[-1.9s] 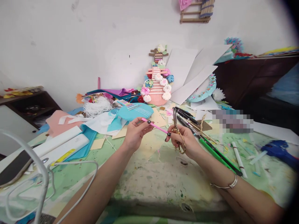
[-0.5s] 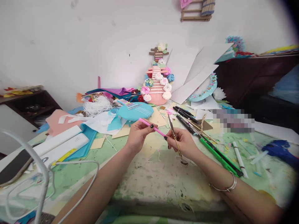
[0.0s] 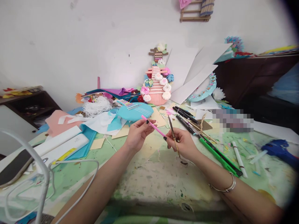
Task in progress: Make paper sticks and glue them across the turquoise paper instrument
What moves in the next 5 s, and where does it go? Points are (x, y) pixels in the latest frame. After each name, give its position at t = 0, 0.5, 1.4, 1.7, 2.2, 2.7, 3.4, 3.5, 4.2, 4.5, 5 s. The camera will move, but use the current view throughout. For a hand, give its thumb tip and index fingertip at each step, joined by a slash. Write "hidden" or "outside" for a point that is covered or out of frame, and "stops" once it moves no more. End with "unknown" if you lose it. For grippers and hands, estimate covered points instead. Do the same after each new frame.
pink paper stick: (154, 127) (147, 120) (146, 119) (146, 119) (146, 119) (147, 120) (149, 121) (149, 122) (152, 124) (152, 125) (154, 127)
gold-handled scissors: (174, 136) (170, 137) (169, 138) (168, 138) (168, 138) (169, 138) stops
left hand: (152, 122)/(151, 122) (152, 123)/(153, 119) (152, 123)/(152, 120) (152, 123)/(152, 120) (152, 123)/(152, 120) (152, 123)/(152, 121) (154, 125)/(154, 121) (154, 125)/(154, 121) (158, 128)/(158, 123) (158, 129)/(158, 124) (161, 131)/(161, 126)
right hand: (166, 140)/(167, 140) (161, 142)/(166, 141) (161, 141)/(168, 140) (162, 141)/(168, 139) (161, 141)/(169, 139) (162, 140)/(169, 139) (160, 141)/(169, 142) (160, 141)/(169, 143) (160, 141)/(170, 146) stops

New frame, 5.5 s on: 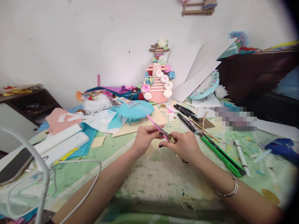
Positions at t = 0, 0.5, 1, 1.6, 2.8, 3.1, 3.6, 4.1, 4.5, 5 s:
pink paper stick: (156, 126) (158, 127) (158, 127) (158, 127) (156, 125) (137, 117) (147, 120) stops
gold-handled scissors: (171, 138) (171, 138) (170, 138) (171, 138) (173, 135) (179, 130) (175, 130) (170, 136) stops
left hand: (165, 132)/(165, 126) (165, 133)/(164, 121) (166, 135)/(165, 123) (166, 135)/(165, 122) (162, 129)/(162, 123) (142, 118)/(142, 116) (153, 123)/(151, 120) stops
right hand: (160, 141)/(172, 143) (160, 141)/(170, 140) (159, 141)/(171, 142) (160, 140)/(171, 143) (162, 136)/(171, 140) (169, 127)/(176, 137) (166, 131)/(172, 137) (161, 142)/(170, 139) (162, 141)/(171, 137) (162, 141)/(172, 139)

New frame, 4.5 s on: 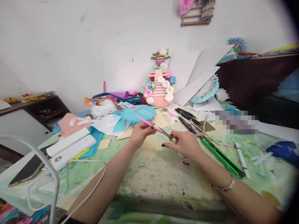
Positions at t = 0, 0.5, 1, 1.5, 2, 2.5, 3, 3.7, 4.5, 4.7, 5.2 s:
pink paper stick: (148, 123) (149, 123) (150, 124) (151, 124) (151, 125) (151, 125) (153, 127) (152, 126) (154, 127) stops
left hand: (155, 127)/(154, 124) (154, 127)/(154, 124) (155, 127)/(155, 124) (156, 128)/(155, 125) (156, 129)/(156, 126) (156, 129)/(156, 125) (158, 130)/(157, 126) (156, 129)/(156, 125) (159, 131)/(159, 125) stops
right hand: (163, 144)/(171, 140) (163, 143)/(173, 141) (163, 144)/(173, 142) (162, 145)/(172, 142) (162, 145)/(173, 144) (161, 147)/(172, 143) (161, 147)/(171, 144) (161, 144)/(173, 146) (161, 146)/(169, 143) stops

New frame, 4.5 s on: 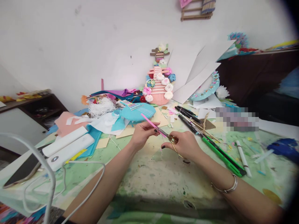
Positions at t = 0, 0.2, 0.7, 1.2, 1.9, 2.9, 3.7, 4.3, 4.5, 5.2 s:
pink paper stick: (153, 126) (153, 126) (154, 126) (152, 124) (147, 120) (148, 121) (151, 124) (149, 122) (148, 124) (170, 147)
gold-handled scissors: (171, 139) (171, 139) (171, 140) (173, 137) (171, 137) (172, 137) (172, 139) (172, 137) (175, 134) (179, 129)
left hand: (159, 130)/(159, 124) (159, 130)/(159, 124) (160, 131)/(160, 125) (157, 127)/(158, 123) (153, 124)/(152, 121) (154, 125)/(153, 121) (157, 127)/(156, 124) (155, 126)/(154, 123) (156, 126)/(154, 122) (170, 140)/(169, 136)
right hand: (161, 145)/(169, 141) (161, 145)/(169, 141) (160, 146)/(170, 142) (162, 140)/(174, 143) (162, 143)/(172, 138) (162, 142)/(172, 142) (161, 146)/(172, 142) (162, 142)/(173, 142) (165, 136)/(174, 141) (171, 132)/(172, 135)

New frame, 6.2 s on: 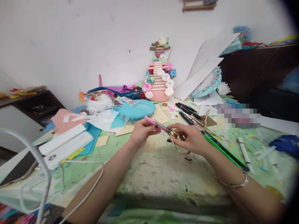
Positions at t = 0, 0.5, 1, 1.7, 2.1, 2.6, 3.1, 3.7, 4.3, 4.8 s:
pink paper stick: (156, 124) (156, 126) (156, 126) (160, 129) (160, 130) (160, 129) (139, 127) (132, 125) (125, 146) (113, 179)
gold-handled scissors: (171, 133) (171, 134) (171, 134) (172, 134) (170, 135) (170, 136) (182, 120) (182, 119) (184, 122) (185, 128)
turquoise paper instrument: (137, 109) (137, 109) (137, 109) (137, 109) (137, 109) (137, 109) (137, 109) (138, 109) (149, 133) (162, 164)
left hand: (159, 126)/(157, 124) (161, 129)/(158, 126) (161, 129)/(158, 128) (163, 131)/(161, 128) (166, 136)/(165, 132) (166, 135)/(164, 132) (139, 119)/(136, 119) (134, 111)/(129, 116) unknown
right hand: (171, 139)/(168, 131) (171, 140)/(167, 131) (170, 140)/(167, 132) (170, 141)/(168, 131) (166, 143)/(165, 132) (167, 142)/(165, 132) (179, 122)/(181, 119) (183, 124)/(183, 119) (190, 127)/(187, 123) (189, 121)/(185, 125)

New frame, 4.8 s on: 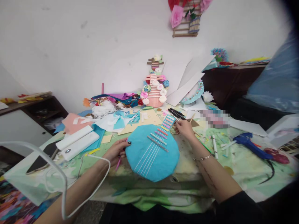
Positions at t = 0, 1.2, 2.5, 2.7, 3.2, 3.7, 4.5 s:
pink paper stick: (119, 162) (157, 123) (154, 120) (154, 120) (153, 121) (152, 121) (153, 125)
turquoise paper instrument: (153, 151) (156, 121) (155, 120) (155, 120) (154, 120) (154, 119) (155, 123)
left hand: (132, 143)/(131, 142) (160, 126)/(161, 125) (158, 125)/(154, 120) (159, 125)/(154, 120) (159, 125)/(150, 119) (159, 126)/(148, 118) (157, 129)/(151, 121)
right hand: (176, 122)/(173, 126) (169, 123)/(169, 120) (167, 123)/(167, 120) (166, 124)/(166, 120) (165, 124)/(165, 122) (165, 124)/(165, 122) (162, 128)/(164, 125)

